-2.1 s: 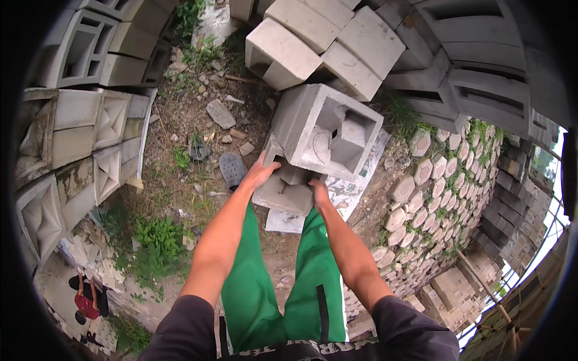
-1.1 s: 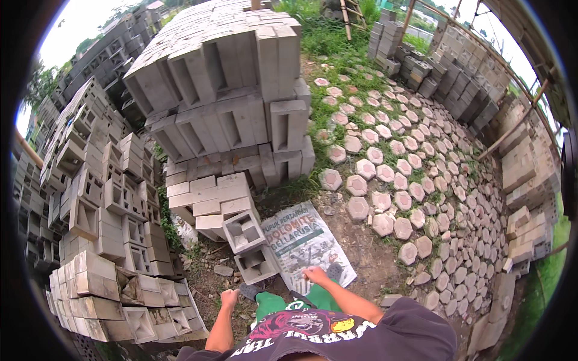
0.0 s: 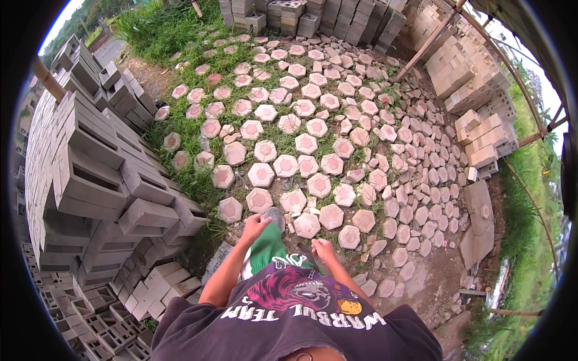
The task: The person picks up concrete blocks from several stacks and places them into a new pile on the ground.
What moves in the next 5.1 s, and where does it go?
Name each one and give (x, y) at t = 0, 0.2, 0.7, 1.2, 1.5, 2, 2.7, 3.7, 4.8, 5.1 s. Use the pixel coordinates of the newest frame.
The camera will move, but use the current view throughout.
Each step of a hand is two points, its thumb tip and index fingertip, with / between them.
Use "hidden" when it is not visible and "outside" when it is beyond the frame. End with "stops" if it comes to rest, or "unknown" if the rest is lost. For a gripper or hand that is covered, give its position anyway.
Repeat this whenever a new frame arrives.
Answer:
left hand: (270, 220)/(264, 227) (255, 176)/(257, 188) (286, 124)/(281, 128) (341, 58)/(339, 60) (326, 35)/(324, 39) (297, 23)/(299, 28) (321, 13)/(320, 15) (311, 22)/(308, 26) (306, 26)/(302, 30) (300, 25)/(300, 31)
right hand: (313, 242)/(312, 247) (313, 208)/(313, 215) (314, 131)/(314, 135) (315, 87)/(314, 91) (330, 61)/(329, 65) (339, 36)/(340, 39) (340, 22)/(340, 24) (321, 20)/(322, 23) (317, 29)/(317, 30) (315, 24)/(316, 28)

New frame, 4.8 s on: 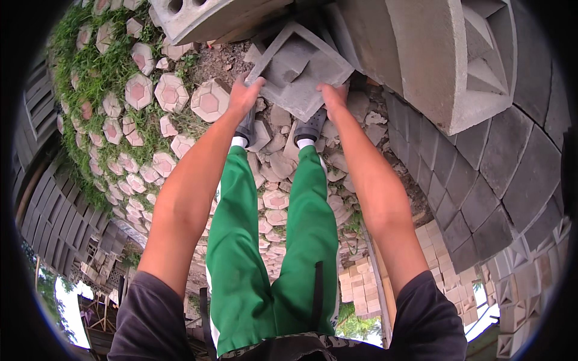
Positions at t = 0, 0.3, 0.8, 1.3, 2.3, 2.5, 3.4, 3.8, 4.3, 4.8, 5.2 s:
square gray concrete ventilation block: (299, 70) (296, 72) (297, 74) (286, 72) (286, 214) (287, 223) (86, 245) (71, 235) (73, 243) (91, 270) (99, 274)
left hand: (261, 78)/(251, 72) (258, 48)/(258, 58) (269, 44)/(281, 59) (261, 49)/(267, 62) (217, 200)/(245, 182) (214, 210)/(247, 191) (98, 261)/(92, 241) (86, 261)/(80, 244) (92, 270)/(86, 257) (107, 282)/(103, 272) (114, 284)/(111, 276)
right hand: (319, 87)/(329, 76) (320, 83)/(329, 79) (355, 79)/(335, 77) (338, 71)/(319, 62) (333, 167)/(314, 162) (331, 183)/(312, 176) (55, 221)/(69, 208) (55, 209)/(68, 202) (63, 224)/(71, 223) (80, 264)/(86, 259) (92, 270)/(97, 266)

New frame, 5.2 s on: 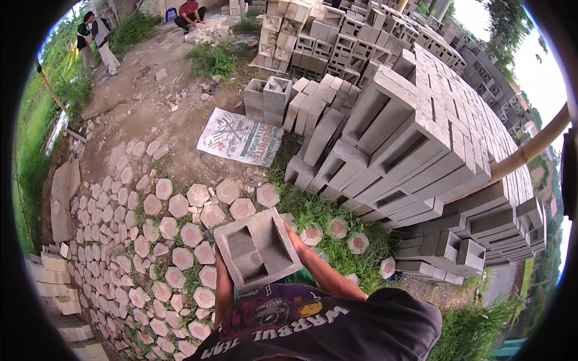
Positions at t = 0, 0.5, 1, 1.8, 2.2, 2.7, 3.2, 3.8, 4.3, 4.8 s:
square gray concrete ventilation block: (257, 249) (247, 163) (225, 93) (231, 46) (250, 41) (251, 49) (250, 77) (263, 76) stops
right hand: (282, 221)/(269, 227) (274, 149)/(262, 160) (254, 93)/(246, 100) (250, 48)/(244, 57) (269, 58)/(265, 62) (248, 71)/(248, 74) (246, 97)/(244, 100) (259, 98)/(259, 101) (260, 103)/(259, 105) (276, 109)/(277, 109)

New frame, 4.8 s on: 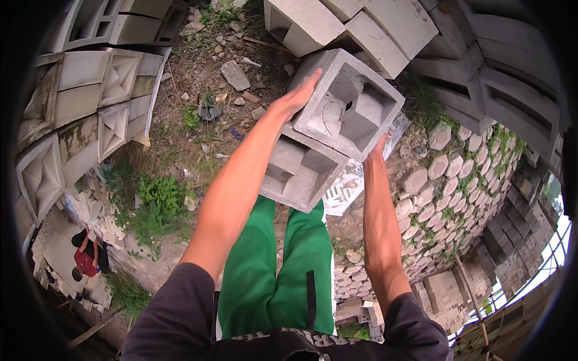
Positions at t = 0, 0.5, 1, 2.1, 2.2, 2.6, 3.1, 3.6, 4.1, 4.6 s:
square gray concrete ventilation block: (301, 171) (301, 171) (301, 172) (297, 152) (297, 152) (297, 152) (297, 152) hidden hidden hidden
left hand: (319, 70)/(321, 78) (314, 67)/(313, 80) (288, 95)/(291, 108) (290, 276)/(283, 275) (273, 272)/(273, 273) (309, 266)/(312, 269) (449, 272)/(447, 272) (488, 248)/(483, 247) (509, 219)/(506, 220) (505, 239)/(506, 238)
right hand: (379, 116)/(363, 107) (370, 114)/(351, 107) (367, 133)/(346, 121) (351, 282)/(344, 271) (348, 290)/(342, 280) (371, 284)/(367, 275) (427, 291)/(424, 286) (452, 265)/(448, 262) (477, 263)/(475, 260) (488, 261)/(487, 259)

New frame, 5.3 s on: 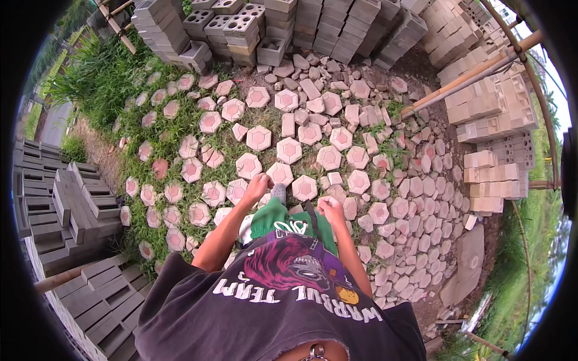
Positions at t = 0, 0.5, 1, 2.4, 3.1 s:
left hand: (267, 176)/(272, 185) (278, 126)/(281, 130) (280, 66)/(282, 68) (271, 46)/(268, 58) (266, 58)/(260, 61)
right hand: (319, 202)/(318, 202) (309, 114)/(308, 119) (311, 62)/(313, 67) (291, 45)/(295, 49) (281, 47)/(285, 53)

